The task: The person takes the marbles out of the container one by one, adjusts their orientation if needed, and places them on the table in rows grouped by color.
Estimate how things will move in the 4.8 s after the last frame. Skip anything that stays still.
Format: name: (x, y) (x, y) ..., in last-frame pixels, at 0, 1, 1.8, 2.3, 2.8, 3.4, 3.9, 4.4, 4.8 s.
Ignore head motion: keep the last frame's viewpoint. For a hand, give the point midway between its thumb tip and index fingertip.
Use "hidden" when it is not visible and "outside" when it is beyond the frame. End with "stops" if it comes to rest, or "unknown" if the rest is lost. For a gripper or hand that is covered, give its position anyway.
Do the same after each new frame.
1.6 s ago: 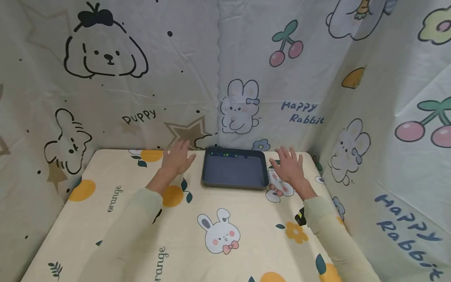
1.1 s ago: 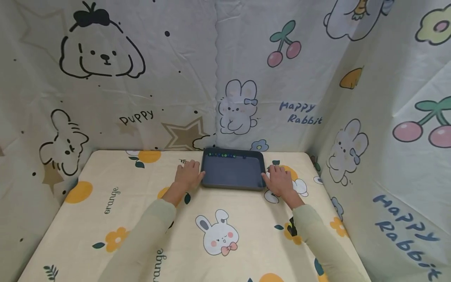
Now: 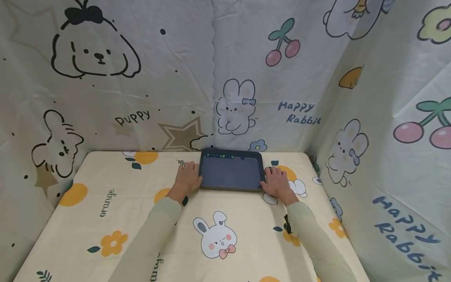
dark rectangular tray: (232, 170) (227, 168) (219, 171) stops
left hand: (200, 171) (195, 169) (187, 172) (183, 174) (186, 168) unknown
right hand: (262, 176) (259, 171) (251, 172) (248, 173) (247, 173) (246, 173) (235, 167) (215, 166) (209, 161)

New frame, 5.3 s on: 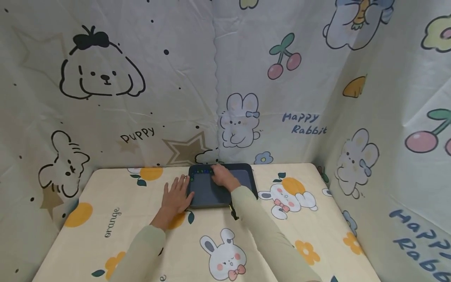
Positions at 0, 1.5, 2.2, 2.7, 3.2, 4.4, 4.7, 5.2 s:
blue glass marble: (214, 171) (213, 191) (201, 223) (202, 226) stops
right hand: (212, 171) (212, 190) (202, 223) (202, 225) (202, 225) (201, 216) (206, 193) (207, 175)

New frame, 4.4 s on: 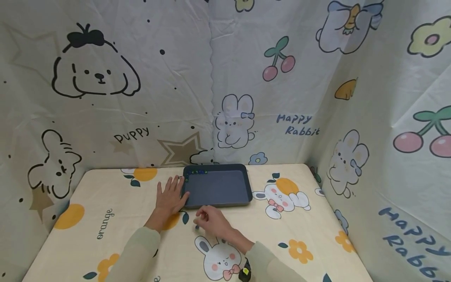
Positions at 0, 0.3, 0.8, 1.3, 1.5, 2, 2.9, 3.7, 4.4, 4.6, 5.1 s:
blue glass marble: (203, 172) (203, 172) (203, 172) (204, 172) (204, 172) (203, 172) (200, 178) (202, 209) (208, 223) stops
right hand: (196, 216) (201, 193) (202, 175) (204, 172) (203, 172) (202, 174) (200, 177) (201, 209) (209, 222) stops

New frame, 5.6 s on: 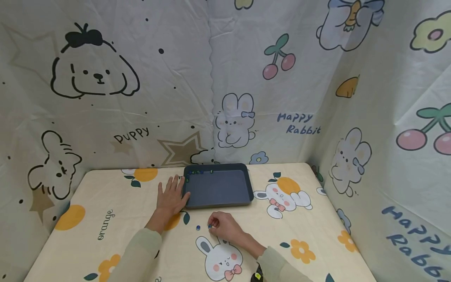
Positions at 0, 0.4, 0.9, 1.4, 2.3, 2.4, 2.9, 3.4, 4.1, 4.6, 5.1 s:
blue glass marble: hidden hidden hidden hidden hidden hidden hidden (202, 171) (209, 175) (216, 193) (223, 218)
right hand: (210, 225) (210, 225) (209, 225) (209, 224) (204, 178) (203, 175) (202, 172) (202, 173) (207, 176) (215, 192) (222, 216)

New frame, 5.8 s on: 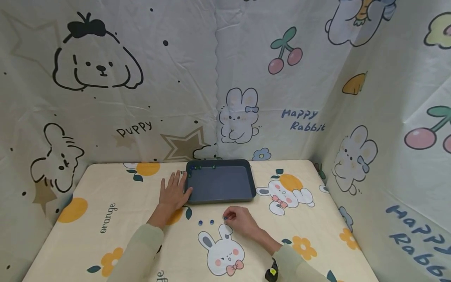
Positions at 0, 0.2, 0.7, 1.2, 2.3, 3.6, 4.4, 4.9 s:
blue glass marble: hidden hidden hidden hidden hidden (190, 171) (190, 173) (208, 173)
right hand: (224, 217) (224, 217) (224, 219) (224, 218) (222, 198) (191, 171) (190, 173) (207, 173)

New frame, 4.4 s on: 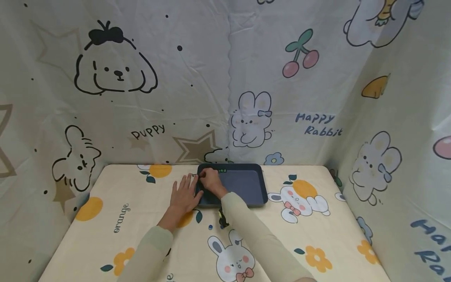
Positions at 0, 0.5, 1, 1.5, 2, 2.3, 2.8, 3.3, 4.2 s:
blue glass marble: (201, 175) (219, 176) (235, 190) (248, 217) (247, 224) stops
right hand: (201, 175) (218, 176) (234, 189) (246, 215) (246, 223) stops

